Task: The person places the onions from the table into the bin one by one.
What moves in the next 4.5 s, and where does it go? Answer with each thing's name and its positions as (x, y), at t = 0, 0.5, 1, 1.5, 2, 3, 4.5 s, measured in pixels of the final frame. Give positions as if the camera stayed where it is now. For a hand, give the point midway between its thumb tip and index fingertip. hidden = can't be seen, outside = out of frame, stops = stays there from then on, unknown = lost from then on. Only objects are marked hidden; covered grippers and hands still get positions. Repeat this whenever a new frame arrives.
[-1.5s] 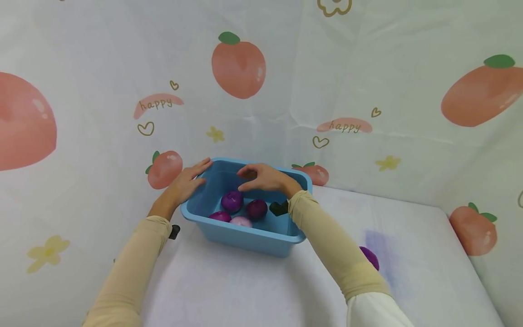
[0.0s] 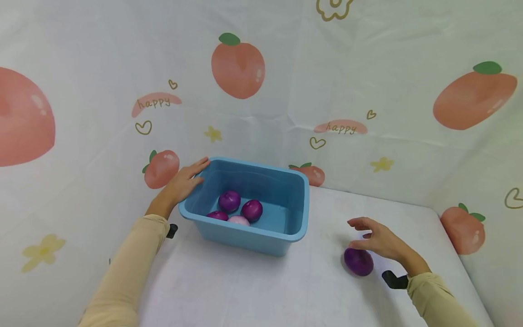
purple onion: (358, 261) (358, 261) (356, 264) (356, 251) (347, 228) (305, 184) (234, 188)
right hand: (348, 234) (348, 252) (345, 268) (346, 250) (337, 226) (295, 182) (230, 183)

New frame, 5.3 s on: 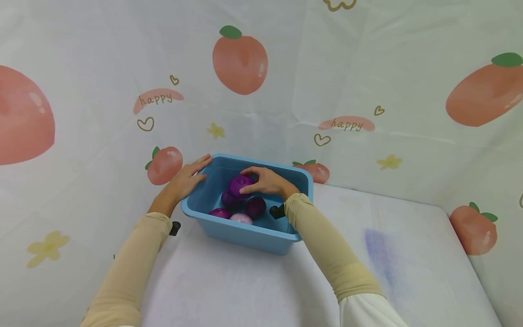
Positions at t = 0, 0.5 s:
purple onion: (240, 187) (229, 202)

